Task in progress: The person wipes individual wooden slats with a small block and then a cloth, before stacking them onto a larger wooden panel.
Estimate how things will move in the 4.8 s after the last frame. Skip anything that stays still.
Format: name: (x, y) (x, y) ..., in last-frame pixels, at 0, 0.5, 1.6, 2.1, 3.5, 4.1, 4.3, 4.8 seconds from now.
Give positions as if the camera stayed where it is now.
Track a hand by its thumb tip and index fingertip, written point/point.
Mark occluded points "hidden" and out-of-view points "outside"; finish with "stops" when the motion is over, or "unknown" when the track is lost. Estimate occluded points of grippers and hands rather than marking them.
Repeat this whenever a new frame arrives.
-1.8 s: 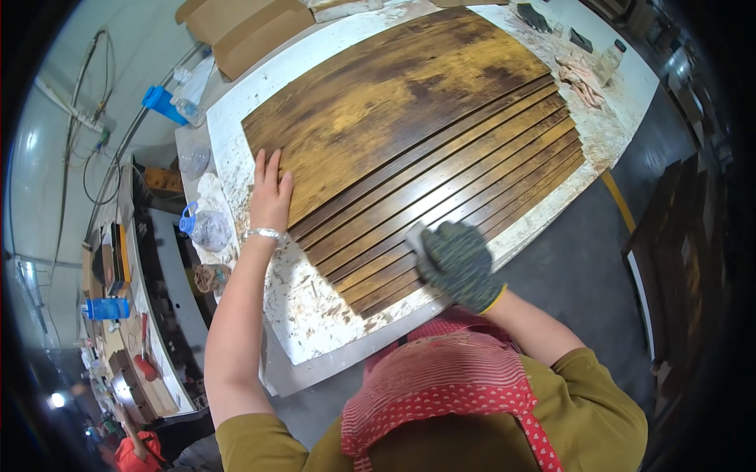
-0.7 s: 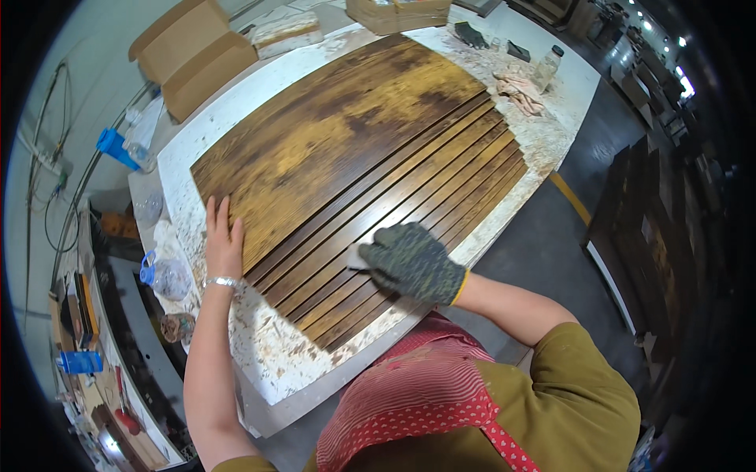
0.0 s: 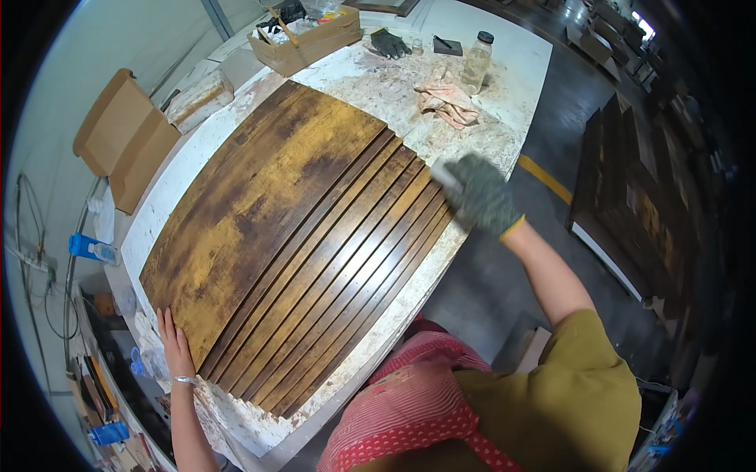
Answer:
small grey sanding block: (442, 175) (461, 174) (410, 232) (436, 190) (259, 421) (228, 383) (239, 369) (282, 310)
right hand: (453, 188)/(448, 167) (470, 187)/(468, 168) (427, 238)/(418, 222) (445, 207)/(449, 184) (271, 423)/(270, 413) (249, 392)/(237, 381) (253, 382)/(245, 370) (300, 324)/(289, 316)

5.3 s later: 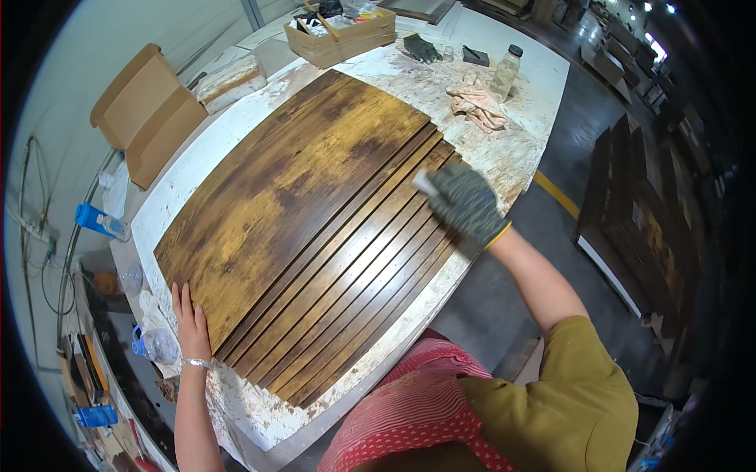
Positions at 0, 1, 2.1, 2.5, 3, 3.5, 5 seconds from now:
small grey sanding block: (424, 183) (354, 223) (297, 297) (446, 140) (349, 195) (222, 358) (384, 144)
left hand: (197, 307)/(184, 284) (195, 311)/(183, 287) (205, 302)/(192, 281) (196, 308)/(185, 285) (199, 312)/(186, 287) (209, 299)/(198, 275) (189, 301)/(160, 285)
right hand: (434, 200)/(434, 174) (378, 246)/(362, 218) (320, 307)/(304, 293) (454, 155)/(452, 135) (372, 218)/(357, 196) (243, 367)/(232, 355) (391, 161)/(396, 134)

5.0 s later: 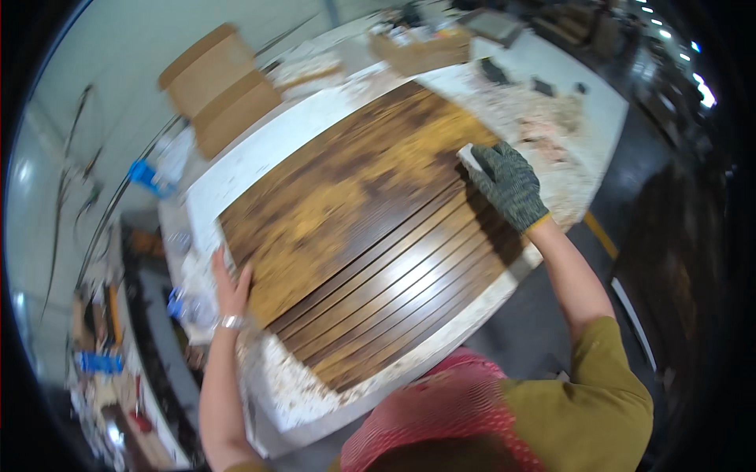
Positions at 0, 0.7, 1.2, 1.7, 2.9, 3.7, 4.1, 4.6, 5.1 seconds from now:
small grey sanding block: (469, 157) (272, 315) (353, 257) (450, 166) (518, 159) (517, 157) (517, 156) (510, 198) (544, 179)
left hand: (246, 269)/(219, 247) (266, 248)/(242, 240) (252, 259)/(235, 246) (243, 272)/(224, 262) (238, 267)/(222, 259) stops
right hand: (473, 173)/(480, 150) (293, 325)/(284, 313) (384, 257)/(371, 248) (455, 173)/(462, 171) (524, 170)/(526, 156) (519, 171)/(521, 164) (514, 166)/(519, 161) (511, 214)/(512, 192) (544, 189)/(549, 174)

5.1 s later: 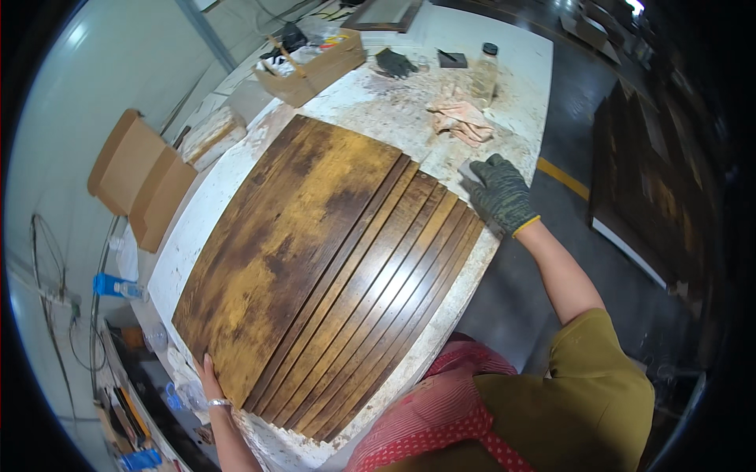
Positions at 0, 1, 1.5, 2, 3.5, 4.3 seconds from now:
small grey sanding block: (469, 171) (277, 379) (261, 393) (249, 410) (393, 245) (464, 220)
left hand: (203, 354)/(192, 350) (214, 340)/(199, 333) (214, 333)/(200, 328) (211, 337)/(199, 326) (203, 349)/(195, 340) (200, 350)/(196, 346)
right hand: (471, 183)/(475, 163) (294, 383)/(287, 374) (281, 407)/(270, 391) (269, 418)/(255, 408) (395, 251)/(408, 242) (476, 236)/(472, 216)

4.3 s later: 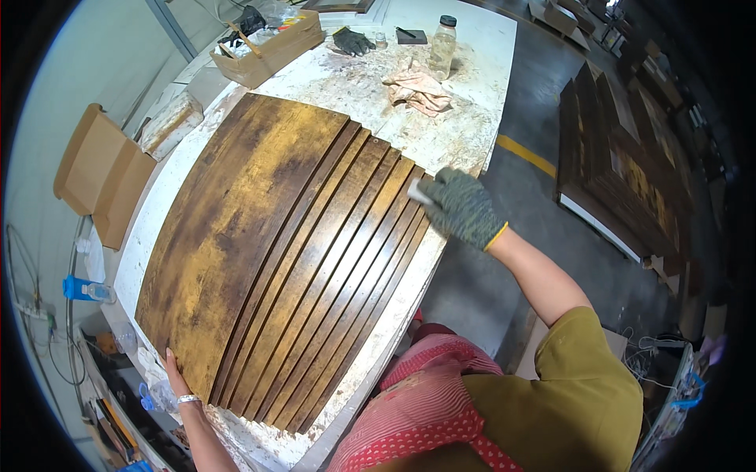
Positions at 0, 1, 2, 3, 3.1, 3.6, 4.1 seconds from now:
small grey sanding block: (419, 191) (382, 243) (421, 202) (275, 401) (308, 349) (283, 422) hidden
left hand: (165, 350)/(163, 347) (165, 352)/(164, 349) (172, 340)/(170, 332) (173, 333)/(162, 325) (174, 333)/(162, 325) (173, 329)/(163, 323) (183, 317)/(166, 315)
right hand: (433, 206)/(428, 186) (401, 248)/(386, 237) (437, 214)/(425, 190) (294, 401)/(281, 396) (324, 353)/(315, 347) (299, 424)/(286, 413) (244, 419)/(237, 417)

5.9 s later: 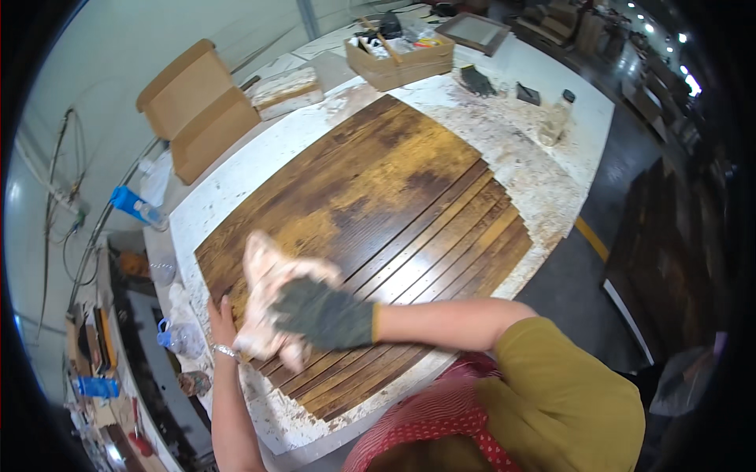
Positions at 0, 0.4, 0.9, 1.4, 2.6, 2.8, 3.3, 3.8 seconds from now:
stained pale pink cloth: (278, 301) (495, 159) (334, 319) (358, 317) (451, 276) (502, 225) (437, 304) (436, 305)
right hand: (308, 318)/(291, 305) (500, 171)/(502, 149) (328, 336)/(314, 323) (370, 323)/(360, 307) (458, 301)/(450, 281) (500, 242)/(489, 232) (433, 337)/(423, 316) (435, 336)/(428, 320)

